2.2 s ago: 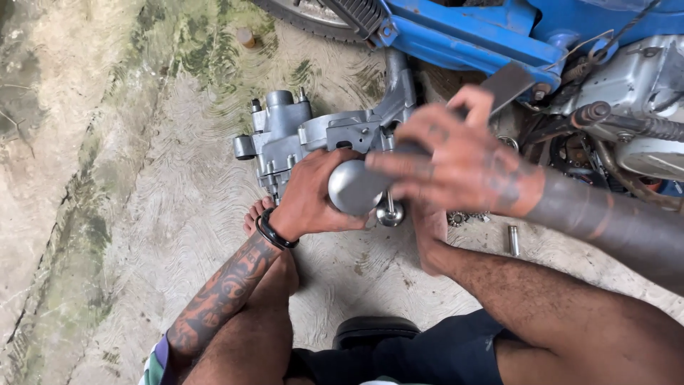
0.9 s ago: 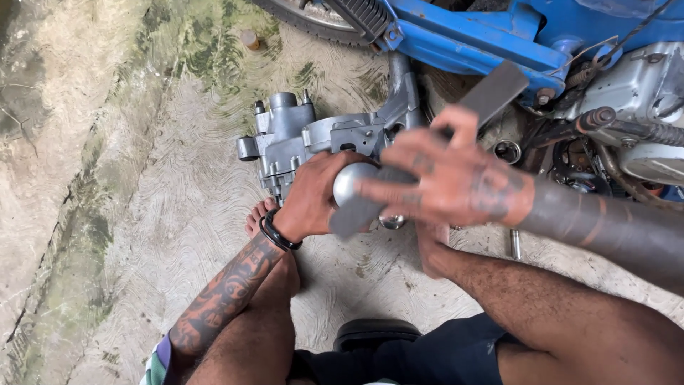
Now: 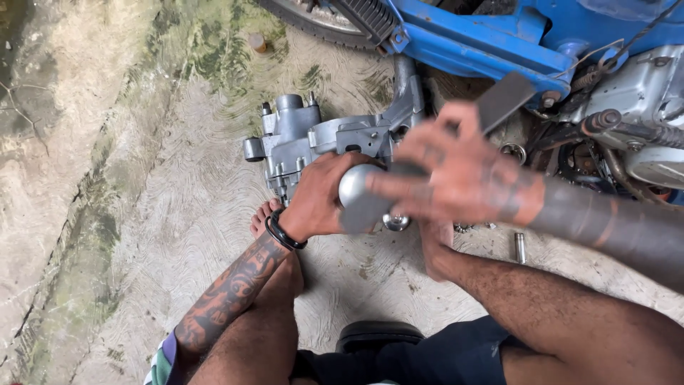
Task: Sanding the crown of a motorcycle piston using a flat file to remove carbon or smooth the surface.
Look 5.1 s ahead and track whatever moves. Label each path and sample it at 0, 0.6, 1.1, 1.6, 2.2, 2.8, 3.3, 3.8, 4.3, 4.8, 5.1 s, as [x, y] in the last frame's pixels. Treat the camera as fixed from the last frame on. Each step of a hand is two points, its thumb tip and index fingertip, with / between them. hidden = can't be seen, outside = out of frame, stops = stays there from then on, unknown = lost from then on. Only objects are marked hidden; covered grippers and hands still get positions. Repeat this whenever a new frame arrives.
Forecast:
flat dark metal file: [438, 154] [452, 115] [437, 162] [459, 112] [447, 121] [429, 161] [451, 107] [424, 168] [448, 113] [426, 167] [435, 148]
right hand: [395, 201]/[367, 173] [399, 180]/[376, 157] [393, 212]/[365, 195] [403, 174]/[381, 148] [391, 182]/[370, 158] [391, 200]/[362, 191] [394, 167]/[369, 145] [378, 220]/[351, 198] [390, 178]/[367, 148] [388, 210]/[354, 195] [390, 197]/[365, 172]

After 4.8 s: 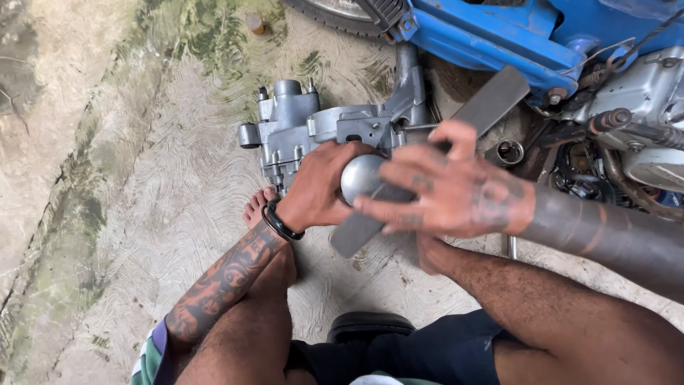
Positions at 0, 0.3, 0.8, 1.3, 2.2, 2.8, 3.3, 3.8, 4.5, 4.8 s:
silver domed piston: [367, 181] [365, 183] [361, 187] [357, 204] [368, 212] [382, 202] hidden hidden [381, 214] [373, 212]
flat dark metal file: [430, 161] [438, 142] [443, 146] [458, 156] [463, 153] [465, 158] [500, 171] [460, 197] [472, 159] [453, 163]
left hand: [373, 204]/[371, 157] [374, 212]/[370, 160] [373, 212]/[370, 161] [371, 226]/[369, 167] [380, 232]/[380, 171] [389, 217]/[380, 159] unknown
right hand: [389, 204]/[355, 188] [391, 191]/[366, 166] [393, 194]/[370, 167] [397, 201]/[374, 167] [407, 216]/[398, 175] [425, 218]/[429, 198] [426, 229]/[445, 194] [419, 208]/[415, 201] [416, 217]/[393, 184] [406, 221]/[378, 185]

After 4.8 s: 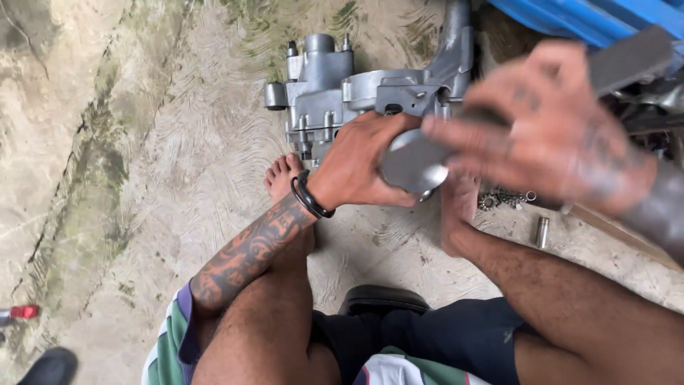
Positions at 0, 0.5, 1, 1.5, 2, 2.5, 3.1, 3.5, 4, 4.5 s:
silver domed piston: [415, 163] [408, 148] [410, 137] [411, 135] [406, 133] [404, 138] [402, 140] [402, 142] [403, 138] [407, 142]
flat dark metal file: [527, 107] [508, 124] [506, 92] [501, 101] [495, 98] [514, 83] [525, 63] [528, 68] [484, 120] [540, 52]
left hand: [415, 189]/[421, 128] [416, 184]/[422, 120] [411, 163]/[418, 110] [414, 168]/[417, 106] [410, 168]/[413, 109] [410, 169]/[413, 109] [411, 171]/[409, 110] [407, 173]/[412, 110] [403, 166]/[411, 110] [407, 179]/[412, 114]
right hand: [454, 174]/[428, 129] [449, 165]/[415, 149] [445, 156]/[422, 130] [440, 158]/[417, 130] [426, 156]/[406, 130] [440, 142]/[419, 108] [445, 131]/[422, 95] [445, 129]/[424, 96] [425, 173]/[397, 148] [445, 120]/[424, 92]

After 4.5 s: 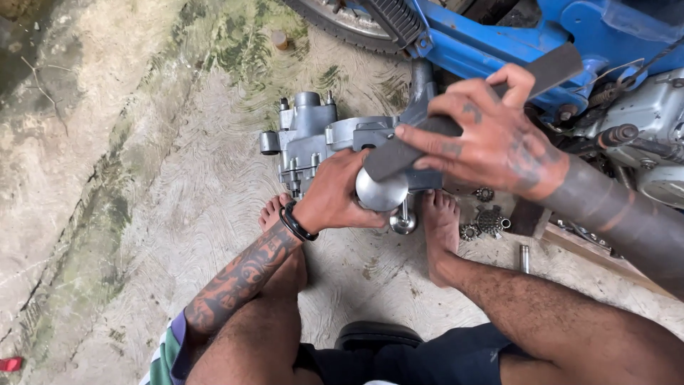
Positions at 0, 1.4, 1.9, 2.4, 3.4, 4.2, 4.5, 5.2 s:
flat dark metal file: [473, 112] [469, 108] [434, 163] [462, 101] [465, 121] [475, 110] [472, 114] [480, 120]
right hand: [409, 166]/[388, 144] [399, 172]/[376, 145] [386, 197]/[365, 184] [384, 176]/[362, 149] [388, 189]/[373, 166] [395, 178]/[377, 152] [393, 187]/[373, 159] [413, 183]/[391, 151]

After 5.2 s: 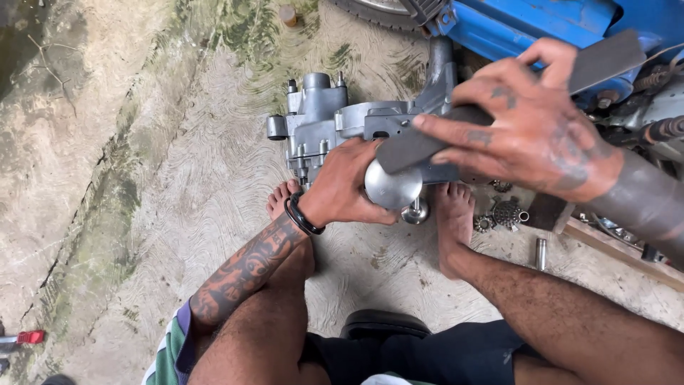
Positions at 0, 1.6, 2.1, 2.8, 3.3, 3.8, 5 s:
flat dark metal file: [510, 102] [487, 146] [496, 146] [491, 163] [514, 127] [498, 159] [511, 174]
right hand: [429, 171]/[407, 136] [432, 194]/[410, 170] [431, 191]/[411, 157] [434, 194]/[411, 175] [436, 184]/[417, 151] [427, 199]/[403, 176] [457, 203]/[431, 180]

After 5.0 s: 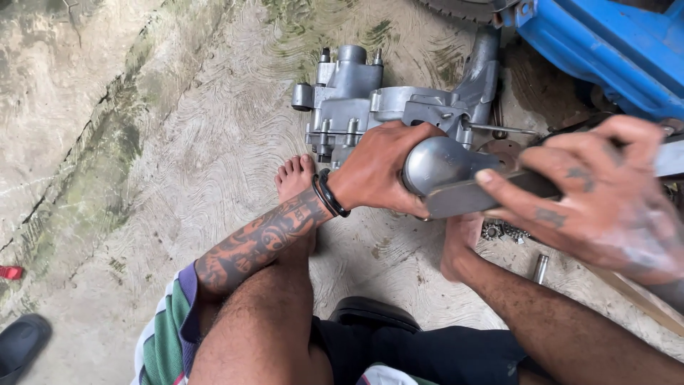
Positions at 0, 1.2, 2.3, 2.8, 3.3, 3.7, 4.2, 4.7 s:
silver domed piston: [436, 169] [441, 176] [432, 182] [434, 182] [438, 184] [439, 177] [393, 182] [372, 358]
flat dark metal file: [572, 180] [597, 133] [549, 162] [569, 142] [554, 135] [605, 148] outside hidden
left hand: [433, 204]/[441, 141] [432, 211]/[446, 149] [429, 211]/[437, 150] [426, 219]/[441, 148] [427, 217]/[448, 150] [433, 211]/[451, 149] [407, 196]/[396, 143] [397, 352]/[313, 368]
right hand: [499, 201]/[481, 173] [537, 153]/[540, 96] [484, 185]/[458, 144] [510, 167]/[477, 133] [484, 161]/[457, 130] [567, 168]/[545, 122] outside unknown

